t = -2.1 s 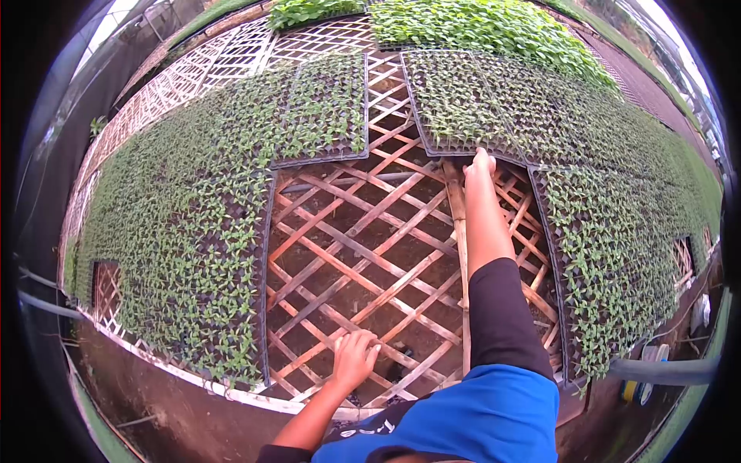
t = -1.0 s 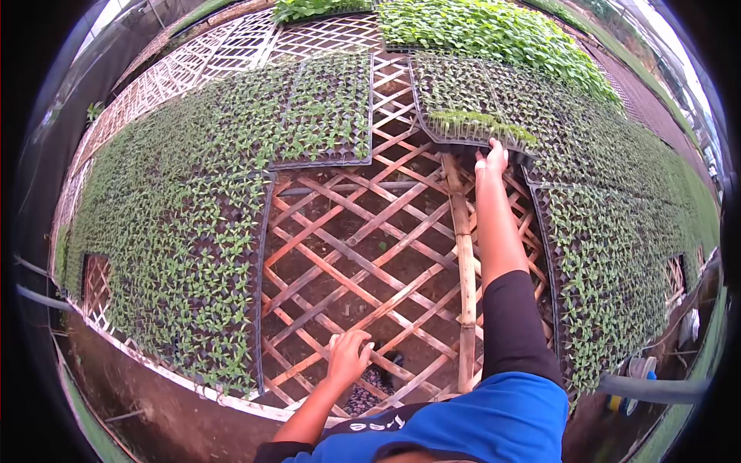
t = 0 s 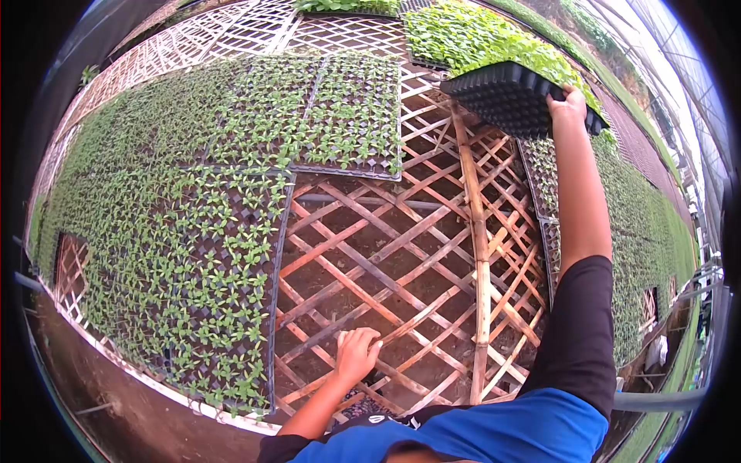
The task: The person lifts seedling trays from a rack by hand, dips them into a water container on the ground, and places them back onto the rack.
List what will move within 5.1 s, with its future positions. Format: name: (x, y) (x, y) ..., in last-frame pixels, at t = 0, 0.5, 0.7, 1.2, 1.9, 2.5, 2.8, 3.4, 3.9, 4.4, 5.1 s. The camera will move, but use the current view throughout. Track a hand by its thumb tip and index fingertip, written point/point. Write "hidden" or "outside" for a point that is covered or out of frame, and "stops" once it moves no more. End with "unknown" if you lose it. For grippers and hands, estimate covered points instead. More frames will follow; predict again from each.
black plastic seedling tray: (515, 95) (485, 143) (483, 147) (487, 163) (485, 164) (491, 156) (498, 176) (510, 335) (510, 391) (513, 401) (510, 374)
left hand: (379, 344)/(377, 336) (380, 349)/(377, 341) (385, 341)/(382, 333) (421, 181)/(423, 184) (453, 156)/(454, 159) (462, 136)/(456, 138) (465, 165)/(457, 168) (465, 353)/(453, 360) (475, 429)/(471, 428) (476, 432)/(472, 431) (495, 230)/(490, 225)
right hand: (565, 83)/(565, 84) (522, 194)/(523, 195) (500, 209)/(503, 209) (520, 240)/(515, 242) (523, 180)/(521, 182) (525, 156)/(528, 165) (535, 183)/(540, 194) (544, 362)/(549, 373) (536, 409)/(534, 411) outside/(481, 460) outside/(513, 462)

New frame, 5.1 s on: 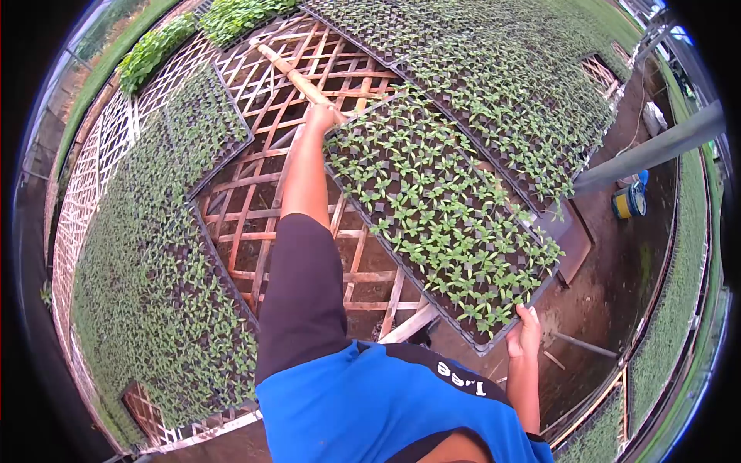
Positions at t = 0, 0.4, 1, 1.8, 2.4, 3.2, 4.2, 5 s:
black plastic seedling tray: (434, 208) (445, 209) (578, 338) (608, 295) (583, 234) (567, 233) stops
left hand: (334, 108)/(331, 107) (363, 114)/(360, 110) (541, 258)/(537, 257) (596, 259)/(593, 255) (567, 209)/(565, 209) (549, 203)/(549, 200) (568, 229)/(568, 227) (568, 228)/(568, 226)
right hand: (520, 305)/(522, 296) (520, 305)/(522, 299) (596, 366)/(593, 371) (615, 329)/(615, 333) (594, 262)/(594, 265) (584, 264)/(584, 264) (584, 244)/(584, 243) (582, 242)/(582, 242)

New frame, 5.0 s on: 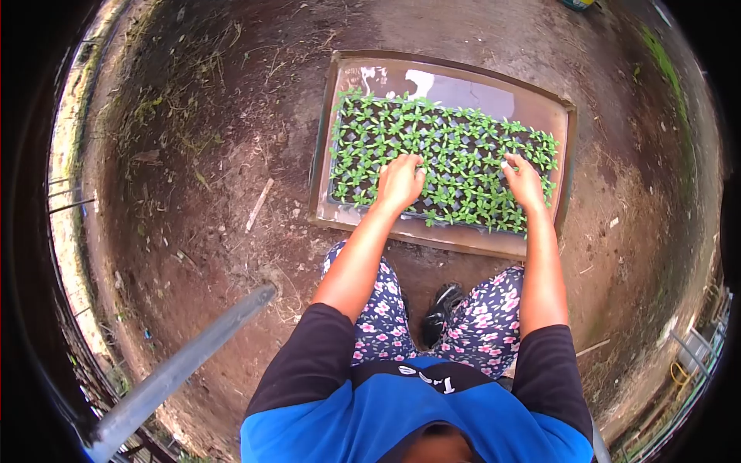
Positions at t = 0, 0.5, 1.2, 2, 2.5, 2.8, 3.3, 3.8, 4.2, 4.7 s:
black plastic seedling tray: (442, 162) (453, 166) (444, 163) (446, 150) hidden hidden hidden outside outside (152, 461)
left hand: (421, 172)/(419, 162) (416, 167)/(414, 159) (318, 149)/(324, 155) (328, 132)/(312, 136) (47, 131)/(58, 133) unknown
right hand: (505, 165)/(509, 156) (516, 171)/(517, 164) (555, 192)/(552, 189) (572, 158)/(580, 169) unknown

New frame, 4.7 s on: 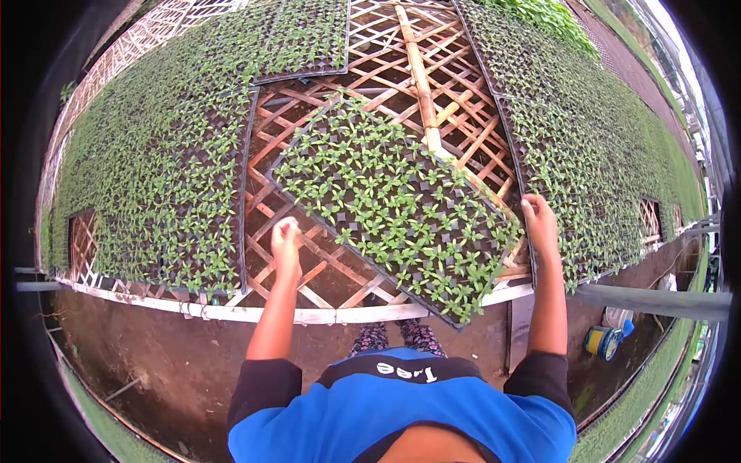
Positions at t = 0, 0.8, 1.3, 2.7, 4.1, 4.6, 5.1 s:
black plastic seedling tray: (394, 206) (403, 216) (443, 171) (398, 31) stops
black plastic seedling tray: (559, 179) (559, 179) (559, 179) (559, 179) (559, 179) (547, 196) (557, 206)
left hand: (293, 221)/(293, 217) (372, 247)/(348, 239) (383, 190)/(362, 170) (353, 22)/(355, 15) (428, 261)/(429, 244) (464, 349)/(466, 335) (507, 302)/(511, 288)
right hand: (524, 203)/(524, 200) (443, 164)/(439, 159) (483, 118)/(477, 107) (448, 39)/(450, 38) (546, 308)/(541, 305) (565, 283)/(561, 283) (590, 279)/(589, 277)

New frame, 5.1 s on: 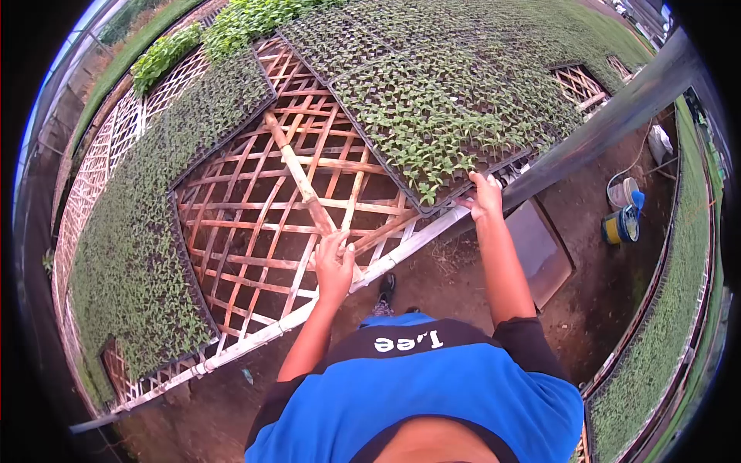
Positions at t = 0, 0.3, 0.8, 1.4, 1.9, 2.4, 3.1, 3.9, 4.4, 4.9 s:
black plastic seedling tray: (423, 133) (429, 148) (445, 197) (466, 226) (540, 330) (569, 279) (541, 256) (545, 252) (543, 254) (539, 257)
left hand: (352, 247)/(349, 234) (351, 129)/(350, 118) (371, 118)/(369, 120) (411, 142)/(400, 142) (525, 276)/(519, 269) (560, 239)/(558, 234) (527, 222)/(524, 220) (545, 244)/(546, 241) stops
right hand: (471, 175)/(474, 174) (490, 193)/(491, 190) (530, 234)/(527, 230) (575, 314)/(572, 310) (592, 369)/(591, 366) (587, 313)/(586, 316) (563, 287)/(563, 290) (559, 264)/(560, 262) stops

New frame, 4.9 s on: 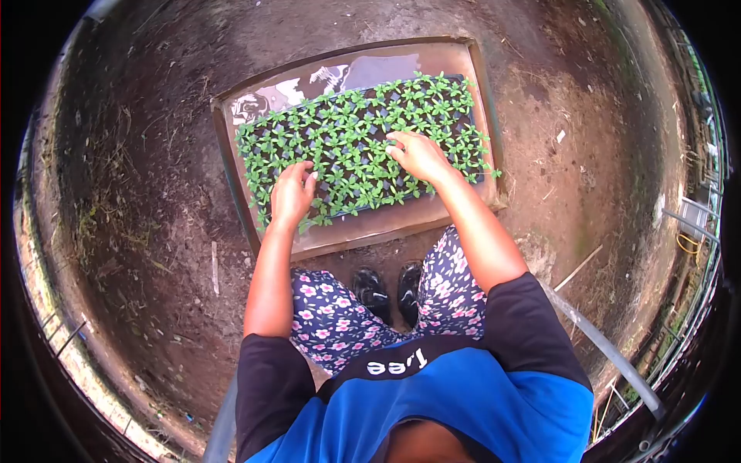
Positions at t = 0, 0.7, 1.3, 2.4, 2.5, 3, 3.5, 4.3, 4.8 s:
black plastic seedling tray: (361, 150) (351, 154) (356, 154) (343, 164) (313, 188) outside hidden outside outside
left hand: (313, 176)/(309, 166) (309, 177)/(304, 168) (233, 186)/(234, 189) (223, 198)/(213, 211) (143, 248)/(137, 263) (79, 390)/(80, 394) unknown
right hand: (391, 150)/(392, 137) (385, 152)/(384, 137) (484, 120)/(488, 117) (491, 121)/(499, 124) (597, 123)/(603, 125) unknown

